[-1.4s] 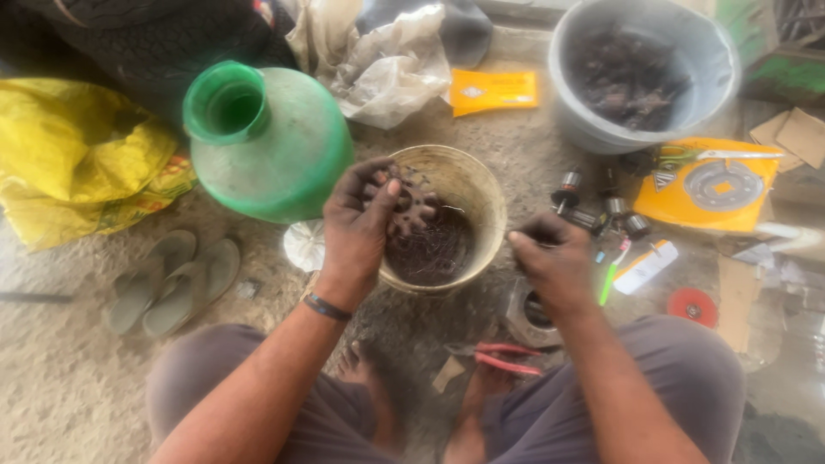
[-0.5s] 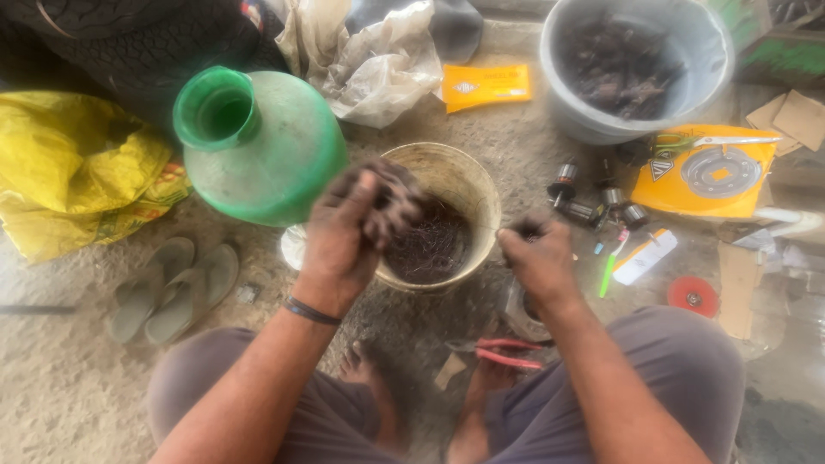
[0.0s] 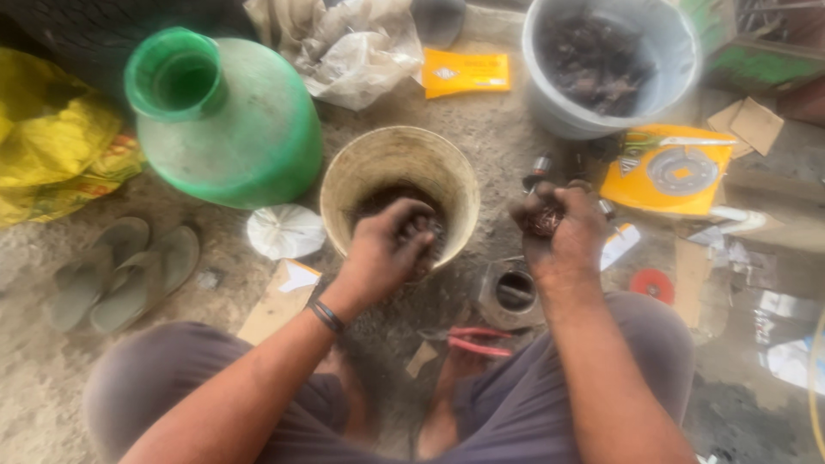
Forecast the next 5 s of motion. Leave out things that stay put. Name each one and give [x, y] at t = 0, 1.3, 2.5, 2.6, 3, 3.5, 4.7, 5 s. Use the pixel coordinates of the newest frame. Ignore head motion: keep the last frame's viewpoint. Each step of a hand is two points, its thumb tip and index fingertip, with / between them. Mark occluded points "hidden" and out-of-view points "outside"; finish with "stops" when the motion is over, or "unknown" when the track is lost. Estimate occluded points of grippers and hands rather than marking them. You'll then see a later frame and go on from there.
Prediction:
toothed round metal stator core: [418, 240] [398, 220] [354, 183] [340, 186] [394, 219] [414, 226] [360, 192] [384, 209]
tangled bundle of copper wire: [543, 219] hidden hidden hidden [527, 229] hidden hidden hidden
left hand: [428, 233]/[428, 208] [398, 200]/[396, 170] [334, 161]/[341, 144] [326, 162]/[322, 144] [387, 201]/[388, 183] [402, 206]/[408, 189] [351, 168]/[349, 155] [372, 182]/[378, 164]
right hand: [558, 190]/[571, 185] [492, 210]/[486, 214] [479, 226]/[474, 227] [472, 242]/[468, 241] [537, 209]/[534, 199] [449, 249]/[443, 231] [474, 244]/[472, 247] [507, 202]/[506, 205]

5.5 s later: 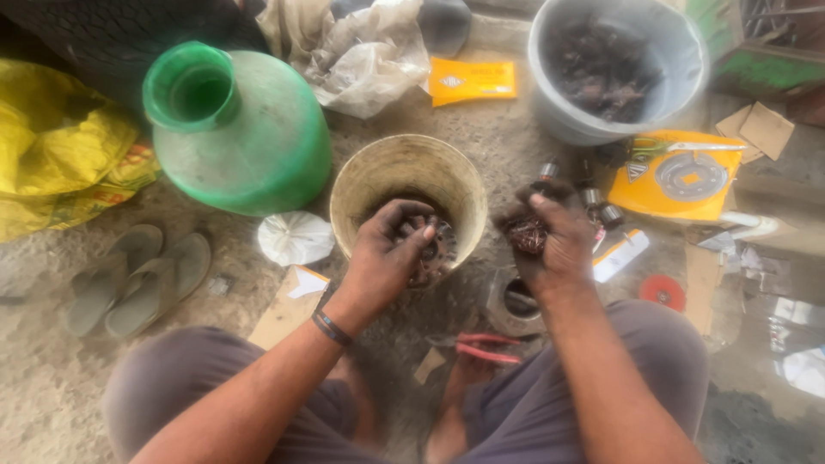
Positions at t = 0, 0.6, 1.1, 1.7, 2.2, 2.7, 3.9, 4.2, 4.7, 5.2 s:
toothed round metal stator core: [425, 246] [417, 230] [421, 237] [398, 211] [387, 204] [392, 215] [417, 228] [412, 224] [398, 220] [402, 220]
tangled bundle of copper wire: [527, 235] hidden hidden hidden hidden hidden hidden hidden hidden [519, 251]
left hand: [430, 233]/[431, 218] [408, 209]/[411, 193] [430, 214]/[432, 195] [399, 196]/[397, 175] [381, 186]/[378, 170] [391, 189]/[393, 169] [403, 208]/[409, 193] [413, 209]/[411, 188] [406, 201]/[402, 178] [411, 203]/[408, 184]
right hand: [536, 206]/[547, 193] [458, 239]/[451, 240] [463, 238]/[461, 245] [472, 232]/[470, 238] [482, 229]/[481, 236] [493, 223]/[494, 226] [455, 254]/[449, 239] [467, 240]/[463, 246] [489, 235]/[483, 235] [515, 220]/[513, 223]

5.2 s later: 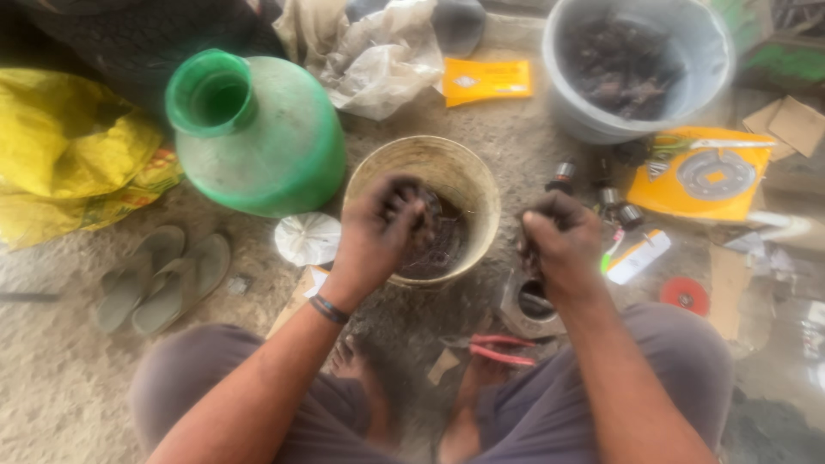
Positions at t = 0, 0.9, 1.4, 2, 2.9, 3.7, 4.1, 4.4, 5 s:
toothed round metal stator core: [411, 217] [418, 244] [419, 221] [418, 218] [382, 201] [467, 303] [456, 301] [456, 291] [474, 301]
tangled bundle of copper wire: [530, 247] [533, 237] hidden hidden hidden [538, 260] [467, 253] [469, 247] [496, 275]
left hand: [420, 199]/[418, 180] [418, 219]/[417, 211] [408, 204]/[406, 187] [406, 200]/[409, 187] [361, 177]/[368, 171] [485, 286]/[488, 277] [478, 279]/[482, 257] [478, 275]/[483, 243] [496, 292]/[499, 279]
right hand: [526, 216]/[524, 219] [553, 201]/[551, 193] [459, 249]/[455, 243] [478, 237]/[474, 242] [512, 215]/[509, 218] [543, 204]/[555, 215] [463, 226]/[472, 206] [491, 215]/[493, 199] [541, 200]/[522, 249]

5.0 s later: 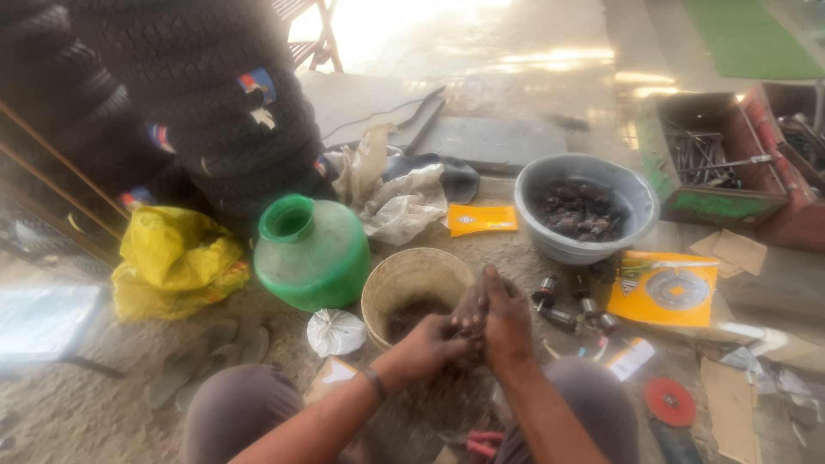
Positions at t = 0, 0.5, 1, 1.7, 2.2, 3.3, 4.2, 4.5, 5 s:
toothed round metal stator core: [462, 356] [432, 352] [447, 346] [419, 299] [429, 292] hidden hidden hidden hidden
tangled bundle of copper wire: [472, 326] [452, 315] [443, 302] [476, 244] [461, 250] [381, 239] [443, 278] [465, 292] [445, 271]
left hand: [476, 345]/[481, 341] [451, 331]/[459, 315] [443, 335]/[446, 324] [421, 290]/[415, 280] [432, 281]/[441, 265] [377, 241]/[378, 230] [394, 223]/[397, 223] [440, 276]/[441, 267] [427, 254]/[430, 251]
right hand: [490, 266]/[483, 300] [470, 285]/[447, 282] [450, 268]/[445, 264] [491, 205]/[479, 239] [486, 208]/[470, 236] [448, 275]/[440, 279] [432, 308]/[436, 333] [459, 271]/[453, 280] [451, 259]/[443, 262]

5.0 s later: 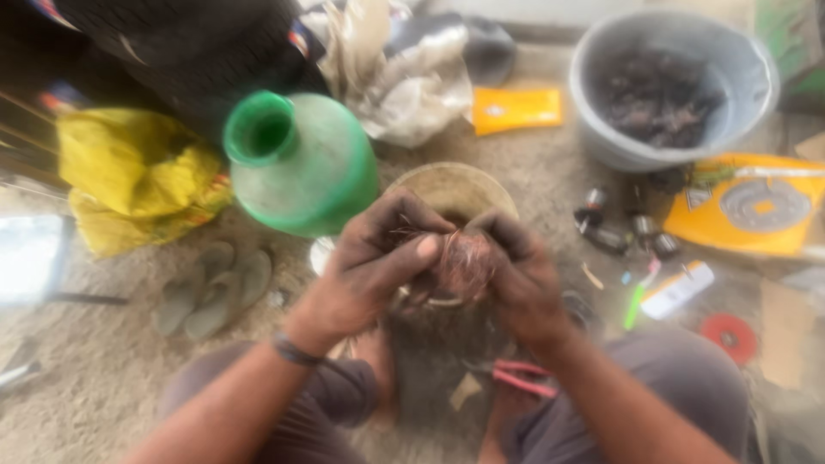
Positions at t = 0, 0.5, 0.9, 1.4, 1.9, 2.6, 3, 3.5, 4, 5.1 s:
toothed round metal stator core: hidden hidden [482, 263] [437, 258] [406, 235] [396, 214] [405, 226] [407, 232] [425, 256] [402, 239]
tangled bundle of copper wire: [464, 262] [528, 222] [545, 217] [560, 189] [526, 214] [486, 244] [492, 252] [488, 251] [483, 251] [513, 255]
left hand: [435, 241]/[440, 234] [467, 262]/[440, 175] [491, 286]/[490, 235] [441, 266]/[438, 245] [415, 240]/[407, 232] [405, 219]/[396, 211] [410, 229]/[404, 224] [418, 237]/[418, 229] [430, 270]/[417, 259] [417, 242]/[410, 230]
right hand: [473, 236]/[462, 237] [546, 168]/[522, 180] [580, 142]/[530, 171] [527, 192]/[533, 170] [490, 255]/[471, 250] [465, 266]/[455, 219] [455, 268]/[448, 247] [475, 227]/[464, 219] [476, 209]/[464, 210] [513, 194]/[507, 215]

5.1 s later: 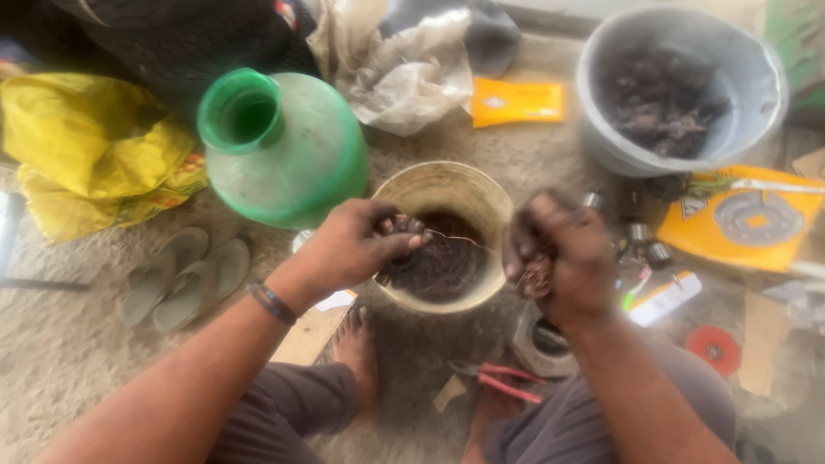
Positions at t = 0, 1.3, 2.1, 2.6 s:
toothed round metal stator core: [401, 240] [421, 274] [393, 254] [392, 243]
tangled bundle of copper wire: [536, 272] [515, 259] [514, 271] [514, 278]
left hand: [419, 244]/[409, 228] [431, 275]/[441, 259] [404, 236]/[409, 238] [405, 245]/[407, 216]
right hand: [540, 198]/[531, 224] [526, 203]/[515, 207] [470, 247]/[472, 255] [497, 233]/[511, 250]

